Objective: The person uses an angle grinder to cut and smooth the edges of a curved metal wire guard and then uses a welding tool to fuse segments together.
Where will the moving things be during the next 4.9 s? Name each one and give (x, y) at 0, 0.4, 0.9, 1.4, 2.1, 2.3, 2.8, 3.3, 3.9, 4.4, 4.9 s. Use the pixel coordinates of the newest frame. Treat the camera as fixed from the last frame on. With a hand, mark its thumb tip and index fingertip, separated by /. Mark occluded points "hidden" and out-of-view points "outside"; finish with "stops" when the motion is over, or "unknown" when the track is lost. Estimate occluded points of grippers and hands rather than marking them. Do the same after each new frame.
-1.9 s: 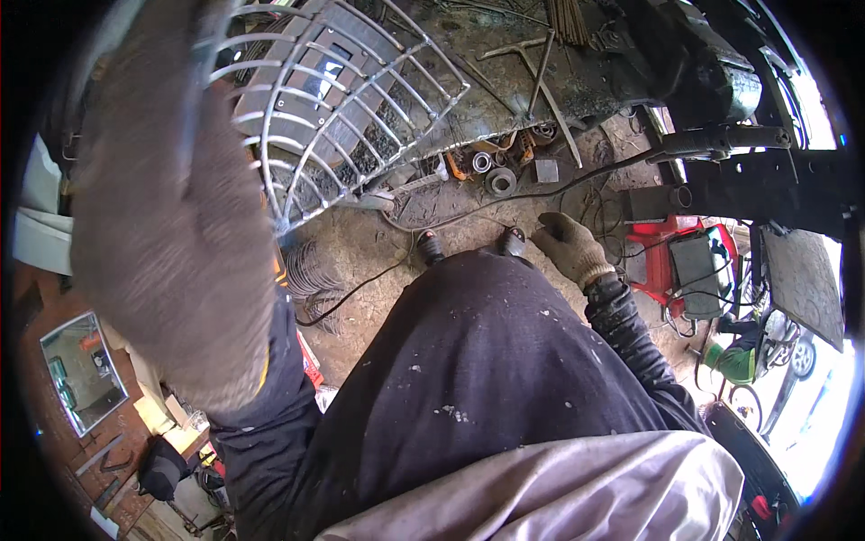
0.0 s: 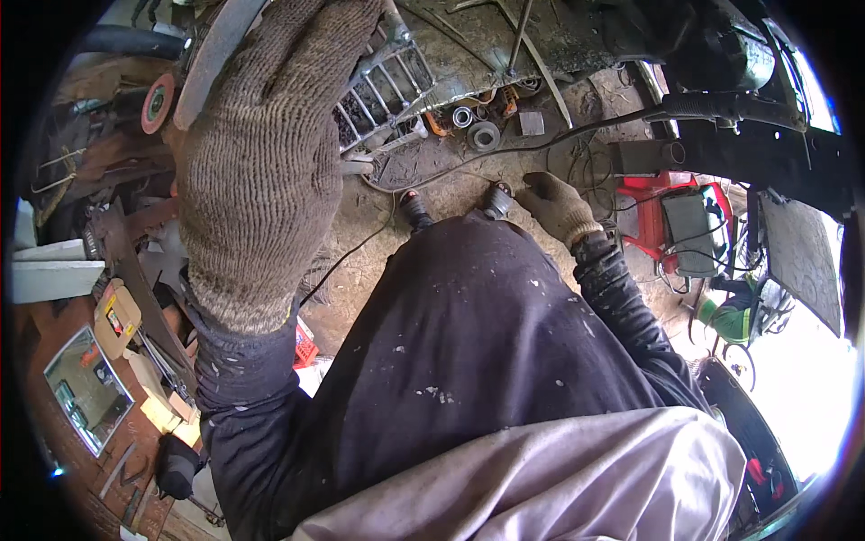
curved metal wire guard with base plate: (376, 84) (339, 84) (296, 92) (315, 110) (273, 106) stops
orange angle grinder: (160, 104) (160, 104) (160, 104) (160, 104) (189, 141) (195, 160) (92, 188) (391, 8) (344, 12) (576, 115) (600, 167)
left hand: (295, 105)/(349, 7) (249, 73)/(253, 24) (248, 23)/outside (247, 41)/(229, 5) (233, 142)/(202, 146) (214, 141)/(203, 145) (156, 269)/(139, 125) (494, 129)/(414, 48) (455, 154)/(413, 30) (548, 277)/(561, 149) (472, 256)/(457, 203)
right hand: (519, 194)/(528, 180) (520, 195)/(531, 183) (521, 194)/(533, 183) (521, 194)/(528, 183) (511, 189)/(519, 178) (502, 182)/(512, 169) (324, 290)/(287, 200) (478, 215)/(476, 122) (434, 235)/(460, 100) (495, 209)/(542, 115) (535, 236)/(578, 161)

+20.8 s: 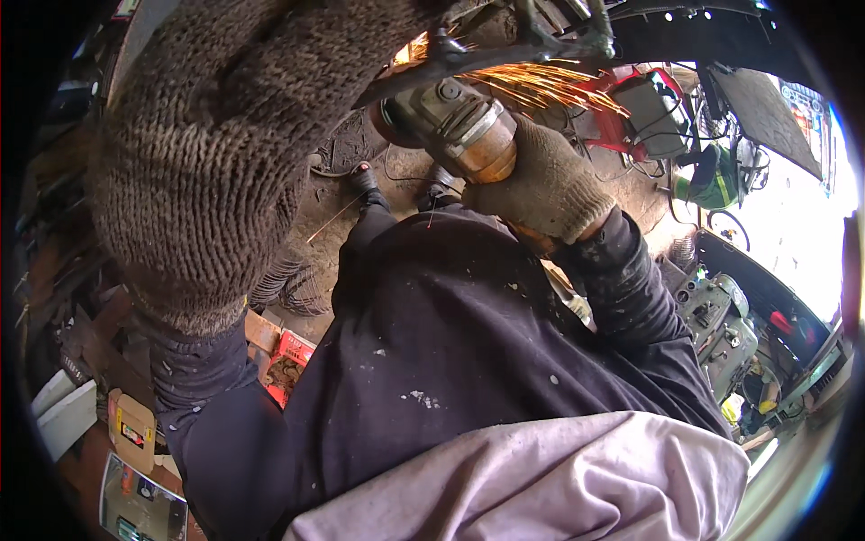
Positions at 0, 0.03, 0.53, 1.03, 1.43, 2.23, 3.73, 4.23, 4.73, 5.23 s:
curved metal wire guard with base plate: hidden hidden hidden (480, 38) (478, 41) (481, 37) hidden (335, 47) (330, 53) (371, 48)
orange angle grinder: (466, 133) (467, 135) (469, 133) (466, 137) (469, 132) (478, 129) (466, 134) (477, 148) (476, 153) (469, 139)
right hand: (477, 199)/(479, 139) (476, 200)/(479, 140) (478, 198)/(479, 135) (477, 200)/(476, 136) (475, 196)/(474, 129) (481, 188)/(480, 127) (474, 195)/(475, 131) (482, 216)/(482, 153) (481, 221)/(479, 158) (467, 204)/(472, 140)

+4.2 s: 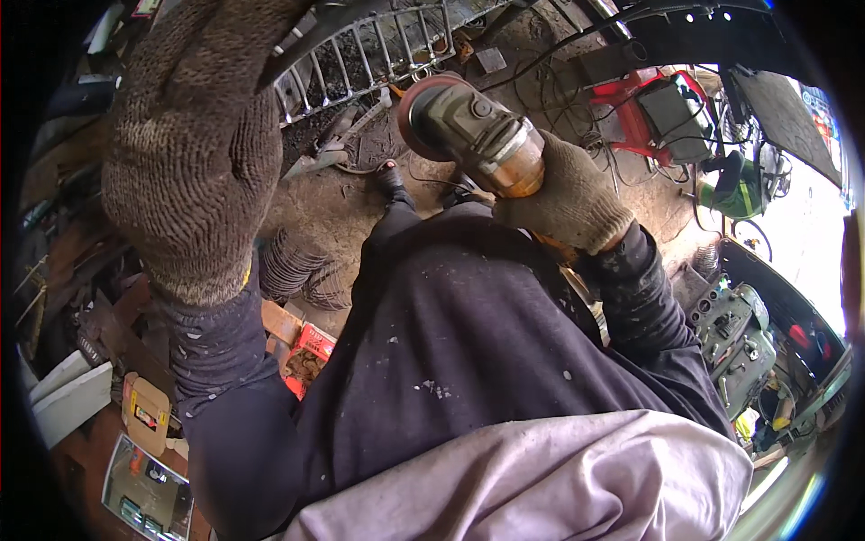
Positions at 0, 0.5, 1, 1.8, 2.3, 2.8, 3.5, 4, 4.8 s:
curved metal wire guard with base plate: (349, 47) (345, 53) (384, 48) (462, 48) (469, 52) (466, 53) (479, 59) (473, 54) (480, 63)
orange angle grinder: (496, 146) (496, 151) (488, 137) stops
left hand: (253, 51)/outside (234, 44)/outside (244, 71)/(254, 15) (281, 77)/(306, 13) (284, 71)/(324, 11) (280, 75)/(322, 13) (279, 77)/(323, 19) (276, 72)/(327, 18) (293, 82)/(346, 21)
right hand: (501, 213)/(502, 151) (500, 218)/(499, 157) (486, 201)/(492, 138) (485, 200)/(483, 134) (488, 193)/(483, 129) (482, 195)/(480, 125) (487, 194)/(487, 131) stops

